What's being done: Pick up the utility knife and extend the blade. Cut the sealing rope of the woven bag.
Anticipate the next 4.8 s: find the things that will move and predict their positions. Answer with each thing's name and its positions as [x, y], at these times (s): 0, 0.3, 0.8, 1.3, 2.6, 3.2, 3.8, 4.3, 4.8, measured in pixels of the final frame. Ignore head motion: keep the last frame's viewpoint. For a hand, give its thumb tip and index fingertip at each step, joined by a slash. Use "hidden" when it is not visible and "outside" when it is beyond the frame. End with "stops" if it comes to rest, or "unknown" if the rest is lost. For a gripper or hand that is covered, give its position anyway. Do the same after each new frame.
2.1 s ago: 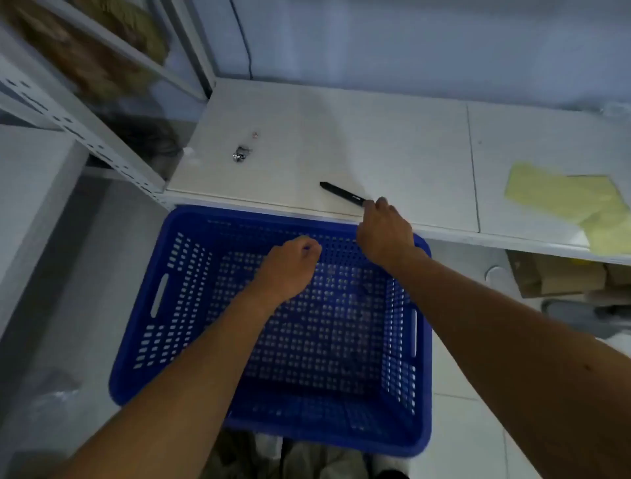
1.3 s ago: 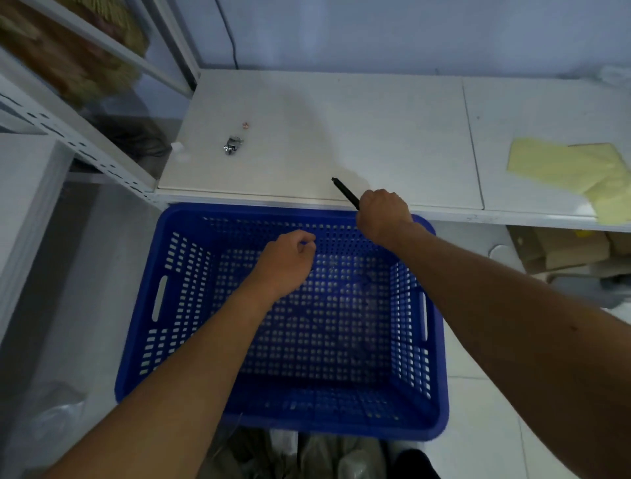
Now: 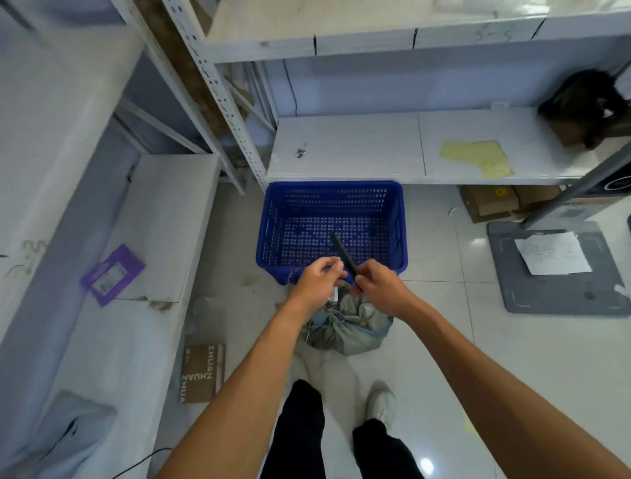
black utility knife: [346, 258] [338, 289] [330, 289] [336, 293] [338, 306] [341, 291] [348, 272] [342, 265] [336, 259]
green woven bag: [343, 324] [343, 324] [343, 324] [343, 324] [331, 322] [330, 323] [337, 308] [316, 301] [337, 306]
white sealing tie: hidden hidden hidden hidden [328, 316] [332, 311] [332, 277] [314, 263] [286, 231]
left hand: [339, 262]/[342, 263] [335, 291]/[335, 290] [331, 294]/[333, 293] [336, 292]/[339, 293] [319, 321]/[318, 321] [325, 315]/[322, 312] [337, 279]/[314, 273] [312, 257]/[305, 268] [298, 241]/[295, 267]
right hand: [359, 280]/[357, 280] [350, 314]/[344, 325] [336, 309]/[334, 330] [340, 301]/[332, 313] [339, 318]/[338, 321] [342, 304]/[341, 309] [345, 277]/[339, 282] [328, 269]/[328, 257] [342, 252]/[325, 268]

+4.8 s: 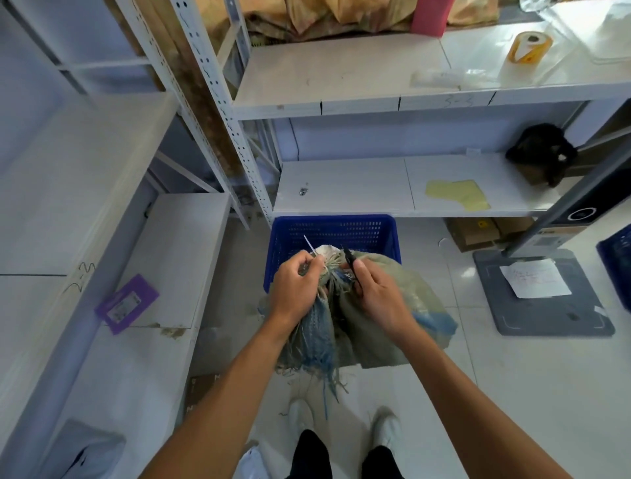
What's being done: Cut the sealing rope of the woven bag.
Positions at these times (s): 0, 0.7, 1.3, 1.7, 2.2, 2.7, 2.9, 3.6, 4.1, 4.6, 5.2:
black utility knife: [352, 267] [353, 284] [345, 289] [335, 287] [326, 278] [321, 264] [321, 261] [319, 264] [320, 247] [323, 232] [328, 238]
green woven bag: [347, 318] [332, 308] [334, 306] [326, 302] [324, 296] [317, 290] [314, 292] [316, 298] [311, 290] [321, 257] [312, 285]
white sealing tie: [312, 247] [303, 245] [300, 250] [297, 254] [297, 254] [295, 243] [311, 238] [311, 245] [310, 225] [301, 212] [318, 221]
left hand: [322, 254]/[319, 275] [317, 255]/[318, 279] [312, 260]/[315, 280] [307, 259]/[313, 278] [306, 261]/[312, 278] [305, 249]/[310, 267] [309, 250]/[312, 267] [309, 256]/[311, 262] [306, 237]/[310, 244] [305, 224]/[306, 221] [312, 234]/[313, 235]
right hand: [357, 261]/[344, 275] [340, 280]/[338, 266] [331, 285]/[333, 272] [326, 281]/[330, 275] [321, 274]/[330, 278] [321, 261]/[329, 271] [322, 259]/[332, 275] [321, 263]/[327, 273] [323, 252]/[330, 254] [324, 241]/[331, 228] [328, 235]/[337, 244]

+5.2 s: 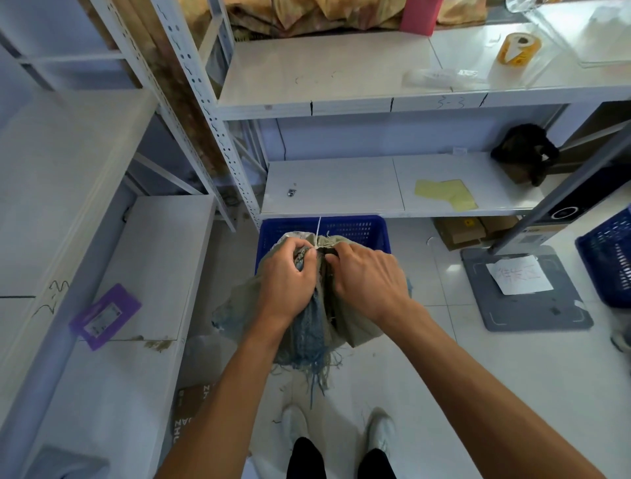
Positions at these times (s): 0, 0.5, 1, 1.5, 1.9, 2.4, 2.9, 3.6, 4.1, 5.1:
black utility knife: [329, 252] [360, 216] [353, 250] [316, 229] [318, 228] [322, 236] [325, 242] [327, 239] [350, 228] [323, 276]
green woven bag: [314, 304] [304, 299] [322, 332] [292, 303] [297, 306] [306, 313] [314, 317] [325, 332] [331, 344] [309, 325]
white sealing tie: [317, 233] [340, 268] [323, 259] [280, 230] [285, 217] [295, 222] [303, 235] [316, 246] [326, 254] hidden
left hand: [312, 248]/[313, 249] [337, 267]/[338, 271] [312, 272]/[312, 273] [278, 238]/[278, 243] [278, 233]/[279, 236] [289, 236]/[291, 241] [298, 237]/[304, 248] [325, 274]/[319, 262] [328, 281]/[321, 265] [312, 273]/[307, 262]
right hand: [330, 249]/[338, 257] [363, 220]/[367, 232] [348, 250]/[357, 261] [322, 232]/[323, 238] [320, 244]/[313, 243] [331, 259]/[318, 256] [315, 260]/[313, 257] [314, 253]/[319, 259] [343, 232]/[340, 238] [317, 282]/[317, 287]

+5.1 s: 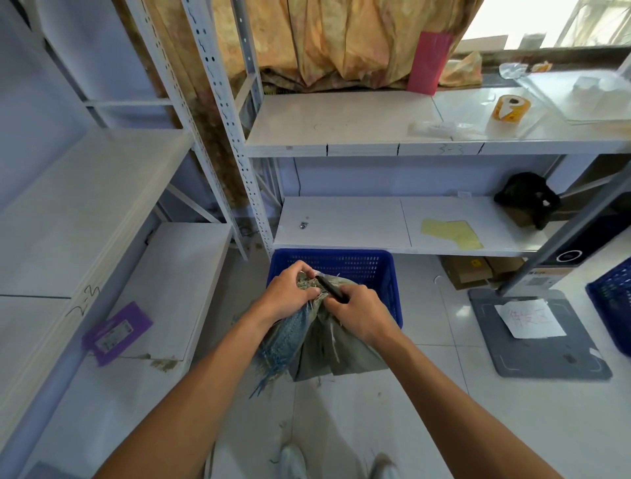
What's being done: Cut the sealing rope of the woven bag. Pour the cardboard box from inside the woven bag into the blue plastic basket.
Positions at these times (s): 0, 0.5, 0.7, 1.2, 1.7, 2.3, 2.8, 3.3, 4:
black utility knife: [332, 289] [348, 281] [356, 269] [338, 270] [362, 257] [380, 226] [387, 195] [386, 184] [358, 184]
green woven bag: [317, 336] [318, 332] [315, 328] [306, 321] [293, 300] [294, 271] [320, 249] [344, 219] [340, 201]
left hand: [322, 288]/[318, 277] [295, 271]/[302, 278] unknown
right hand: [327, 295]/[326, 300] [335, 282]/[336, 290] [343, 272]/[344, 285] [323, 271]/[323, 283] [352, 263]/[348, 275] [372, 227]/[373, 235] [381, 196]/[380, 201] [381, 185]/[381, 189] [355, 185]/[358, 189]

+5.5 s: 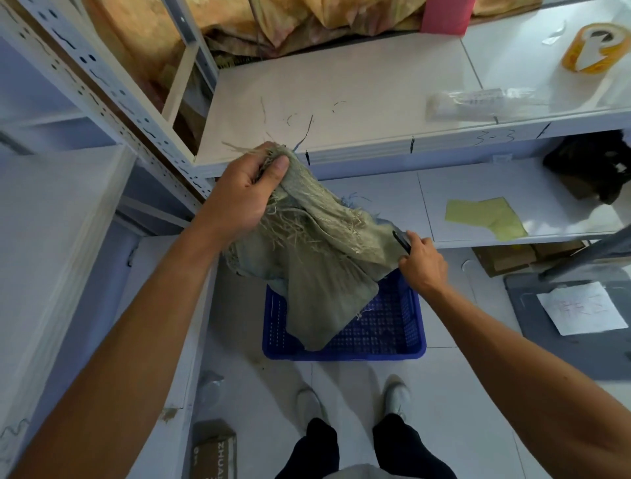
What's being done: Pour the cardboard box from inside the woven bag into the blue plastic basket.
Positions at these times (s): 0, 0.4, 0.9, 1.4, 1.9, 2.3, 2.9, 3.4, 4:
black utility knife: [402, 242] [401, 243] [399, 247] [401, 255] [400, 226] [378, 241] [341, 247] [373, 276] [365, 265]
green woven bag: [315, 255] [317, 244] [314, 259] [335, 278] [351, 271] [343, 285] [330, 296] stops
left hand: [286, 157]/[297, 165] [292, 143]/[304, 157] [288, 143]/[306, 148] [256, 239]/[262, 240] [267, 262]/[270, 264] [267, 282]/[267, 283] [343, 260]/[344, 262] [331, 264]/[332, 270] [306, 270]/[309, 276]
right hand: [405, 256]/[409, 233] [399, 256]/[402, 237] [402, 253]/[403, 256] [404, 262]/[404, 257] [403, 237]/[403, 235] [384, 247]/[384, 244] [340, 250]/[343, 254] [370, 276]/[399, 264] [366, 268]/[362, 262]

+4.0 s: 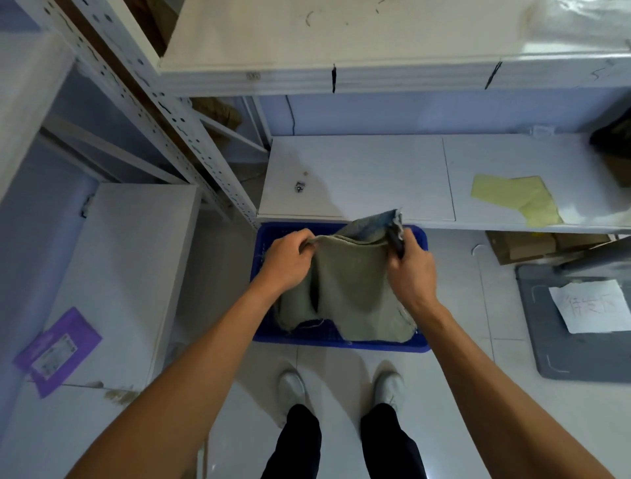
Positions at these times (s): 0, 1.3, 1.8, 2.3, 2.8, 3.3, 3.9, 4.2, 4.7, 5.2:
black utility knife: [396, 242] [406, 206] [399, 195] [423, 218] [381, 239] [413, 211] [417, 199] [431, 172] [419, 173] [409, 239]
green woven bag: [350, 281] [362, 271] [377, 254] [365, 241] [338, 238] [338, 245] [348, 238] [344, 220] [336, 217] [301, 207]
left hand: [314, 241]/[318, 250] [334, 227]/[345, 232] [333, 214]/[346, 214] [343, 169]/[341, 189] [367, 158]/[357, 180] [306, 186]/[301, 188] [260, 172]/[270, 170] [256, 150]/[267, 155] [276, 67]/[289, 95] [281, 71]/[286, 79]
right hand: [397, 246]/[393, 238] [403, 204]/[398, 196] [398, 197]/[391, 189] [391, 220]/[420, 210] [367, 235]/[384, 237] [415, 218]/[409, 217] [420, 202]/[409, 186] [426, 186]/[415, 173] [408, 171]/[405, 152] [397, 237]/[418, 203]

